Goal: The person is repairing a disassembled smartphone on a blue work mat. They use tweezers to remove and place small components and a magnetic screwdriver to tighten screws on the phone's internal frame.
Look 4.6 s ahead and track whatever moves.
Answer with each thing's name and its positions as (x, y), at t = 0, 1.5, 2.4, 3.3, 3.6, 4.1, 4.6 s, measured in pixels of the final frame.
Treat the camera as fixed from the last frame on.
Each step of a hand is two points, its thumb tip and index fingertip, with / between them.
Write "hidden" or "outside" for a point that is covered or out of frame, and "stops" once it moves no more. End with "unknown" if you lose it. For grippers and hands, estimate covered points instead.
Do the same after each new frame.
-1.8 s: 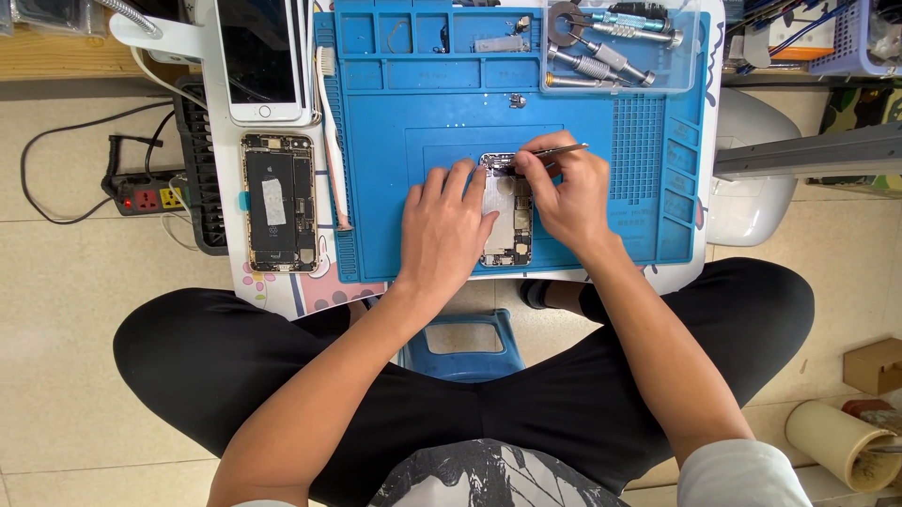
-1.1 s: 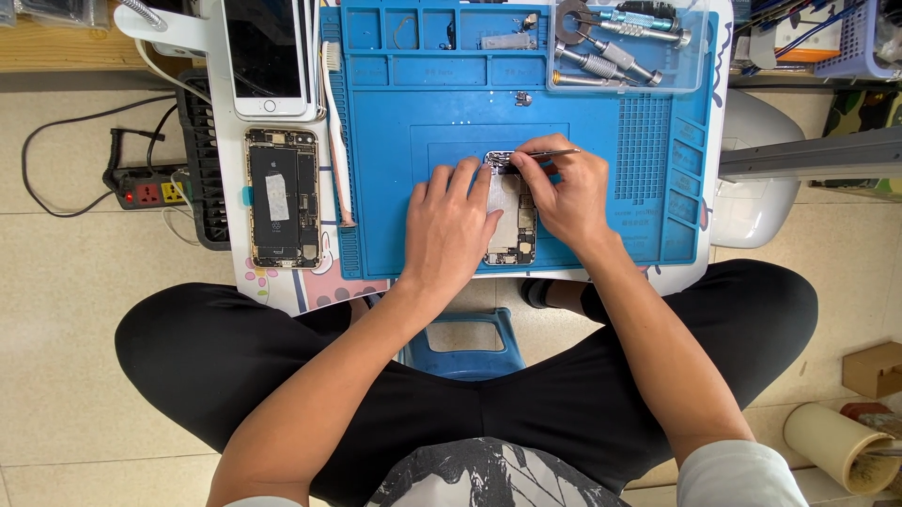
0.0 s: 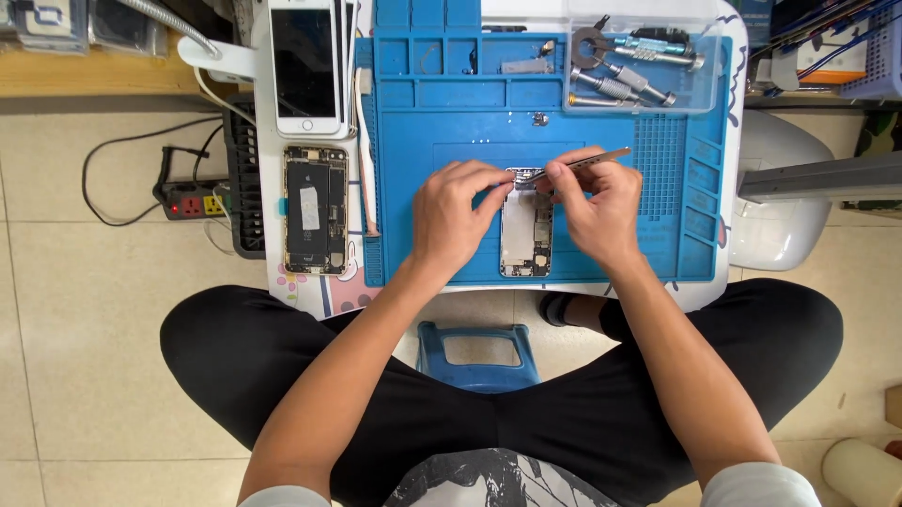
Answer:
metal tweezers: (578, 165) (742, 190) (858, 231) (733, 182) (723, 192) (737, 176) (633, 153)
left hand: (506, 183)/(513, 176) (512, 212)/(515, 210) (513, 236)/(512, 233) (433, 236)/(428, 229) (418, 242)/(419, 234) (500, 180)/(500, 170) (475, 145)/(479, 140)
right hand: (553, 162)/(548, 172) (713, 175)/(711, 158) (815, 213)/(830, 198) (714, 182)/(702, 168) (701, 195)/(694, 172) (682, 168)/(676, 158) (592, 150)/(581, 136)

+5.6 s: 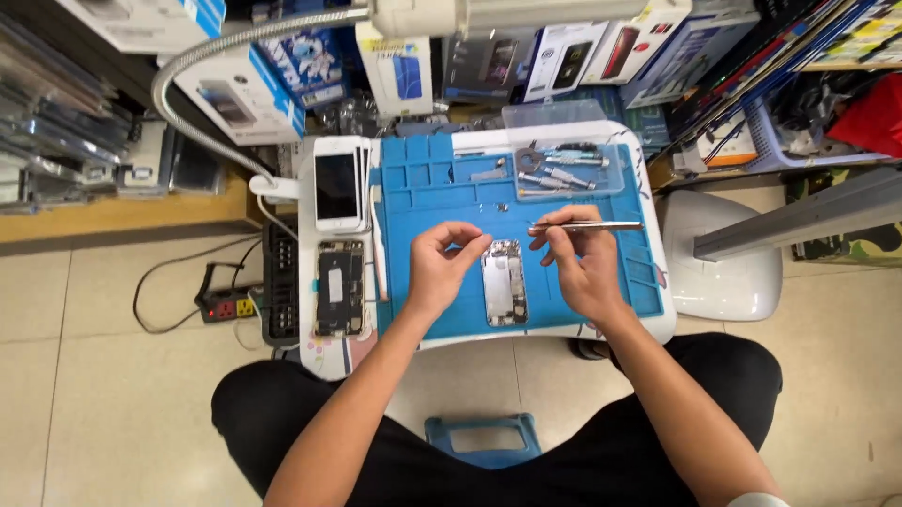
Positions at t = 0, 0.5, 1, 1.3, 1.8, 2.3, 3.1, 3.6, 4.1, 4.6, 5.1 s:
metal tweezers: (585, 225) (556, 235) (562, 230) (561, 229) (563, 226) (561, 223) (558, 221) (549, 221) (489, 220) (498, 214) (482, 224)
left hand: (492, 239)/(482, 234) (488, 238)/(481, 234) (501, 244)/(492, 239) (504, 250)/(494, 244) (509, 258)/(502, 252) (511, 261)/(505, 252) (510, 259)/(505, 252) (502, 259)/(497, 244) (491, 307)/(471, 268) (498, 308)/(478, 264) (500, 310)/(479, 267)
right hand: (552, 226)/(547, 222) (520, 238)/(521, 233) (530, 235)/(530, 235) (528, 238)/(527, 237) (527, 239)/(523, 242) (527, 239)/(520, 243) (527, 235)/(520, 239) (518, 234)/(513, 238) (465, 223)/(462, 220) (472, 215)/(470, 213) (463, 224)/(460, 221)

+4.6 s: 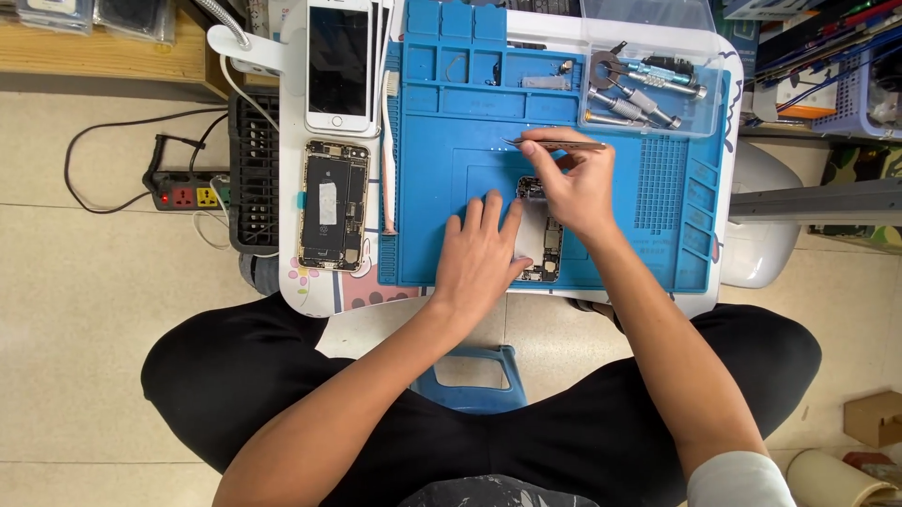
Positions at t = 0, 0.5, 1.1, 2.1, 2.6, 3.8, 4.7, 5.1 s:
metal tweezers: (561, 145) (535, 155) (533, 152) (533, 153) (531, 153) (532, 152) (558, 163) (546, 169)
right hand: (525, 141)/(523, 137) (510, 150)/(506, 145) (509, 147)/(506, 142) (512, 146)/(508, 141) (510, 146)/(506, 141) (510, 146)/(507, 142) (534, 158)/(530, 155) (523, 162)/(523, 159)

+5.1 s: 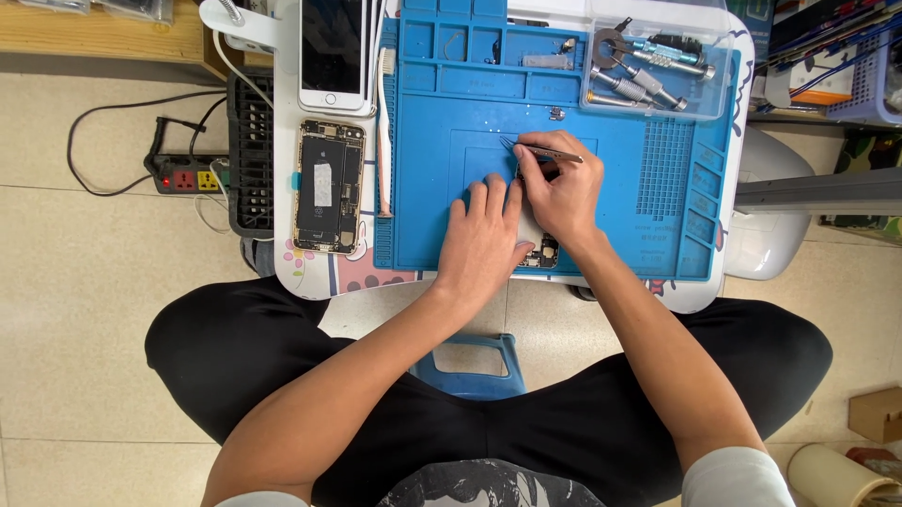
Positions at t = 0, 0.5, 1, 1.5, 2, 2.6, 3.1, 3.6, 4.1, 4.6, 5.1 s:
metal tweezers: (544, 151) (544, 152) (545, 152) (548, 146) (548, 145) (638, 190) (630, 185) stops
silver precision screwdriver: (651, 85) (651, 85) (651, 85) (651, 85) (651, 85) (651, 85) (651, 85) (648, 78) (700, 129) (632, 192) (626, 192)
left hand: (531, 246)/(515, 185) (530, 249)/(514, 186) (530, 248)/(515, 185) (530, 248)/(514, 185) (531, 248)/(515, 184) (545, 235)/(523, 179) (540, 239)/(525, 177) (544, 237)/(525, 166) (542, 217)/(521, 177) (522, 181)/(518, 176) (522, 178)/(518, 175)
right hand: (520, 143)/(520, 139) (518, 142)/(517, 141) (520, 143)/(518, 141) (525, 137)/(522, 135) (524, 138)/(524, 132) (624, 193)/(614, 183) (654, 133)/(646, 121) (647, 77)/(654, 74) (664, 126)/(675, 122) (603, 192)/(606, 192) (601, 194)/(605, 193)

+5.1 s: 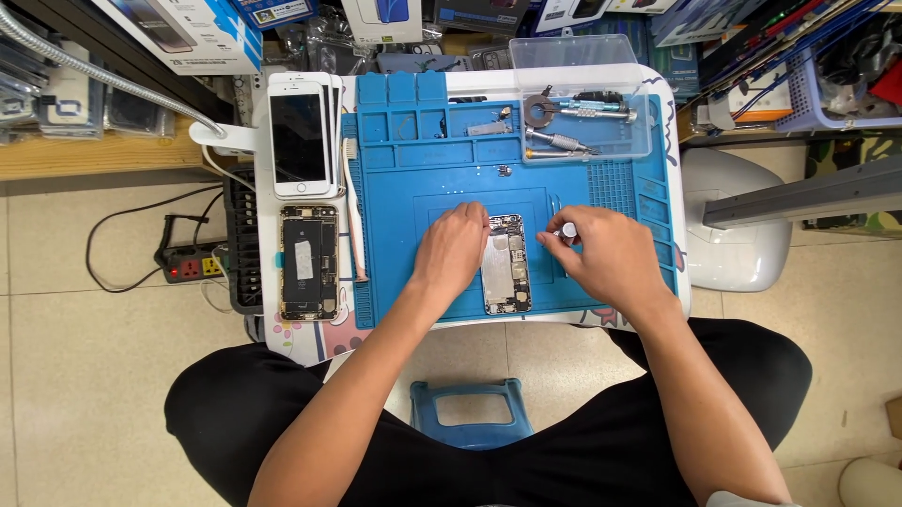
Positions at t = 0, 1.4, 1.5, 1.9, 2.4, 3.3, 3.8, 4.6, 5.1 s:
silver precision screwdriver: (568, 232) (565, 235) (566, 235) (566, 229) (536, 197) (501, 209) (493, 216) hidden hidden
left hand: (484, 230)/(480, 228) (483, 234)/(476, 231) (483, 234)/(477, 230) (497, 265)/(485, 233) (503, 275)/(488, 232) stops
right hand: (546, 237)/(551, 236) (546, 240)/(547, 237) (547, 241)/(548, 237) (550, 242)/(554, 232) (518, 195)/(517, 197) (486, 211)/(490, 205) (481, 205)/(496, 200) (479, 210)/(497, 208) (488, 200)/(496, 207)

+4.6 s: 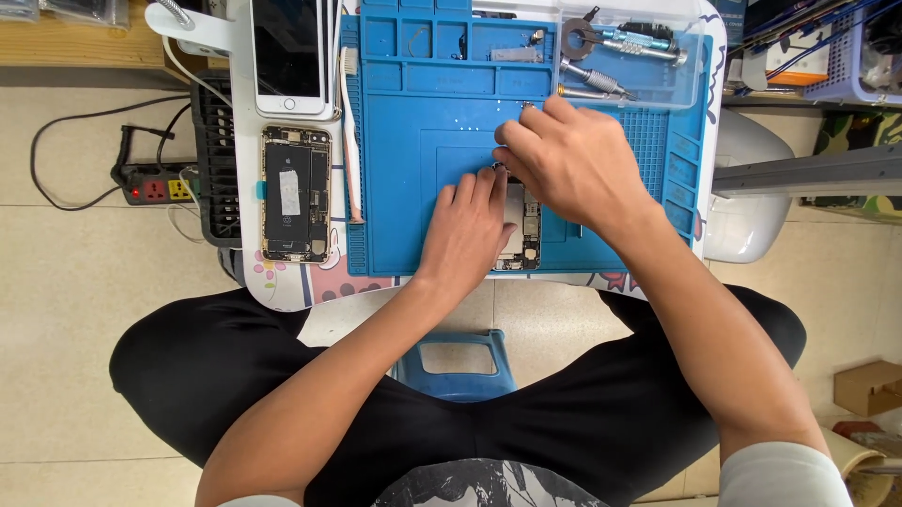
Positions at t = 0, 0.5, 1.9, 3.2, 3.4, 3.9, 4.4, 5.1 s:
metal tweezers: (579, 225) (579, 225) (579, 225) (579, 225) (579, 225) (579, 225) (579, 225) (566, 173)
silver precision screwdriver: hidden hidden hidden (640, 53) (632, 62) (625, 75) stops
right hand: (502, 149)/(523, 149) (514, 138)/(522, 148) (519, 140)/(509, 137) (656, 55)/(654, 42) (645, 67)/(643, 55) (640, 85)/(629, 88) (582, 182)/(571, 178) (536, 163)/(540, 162)

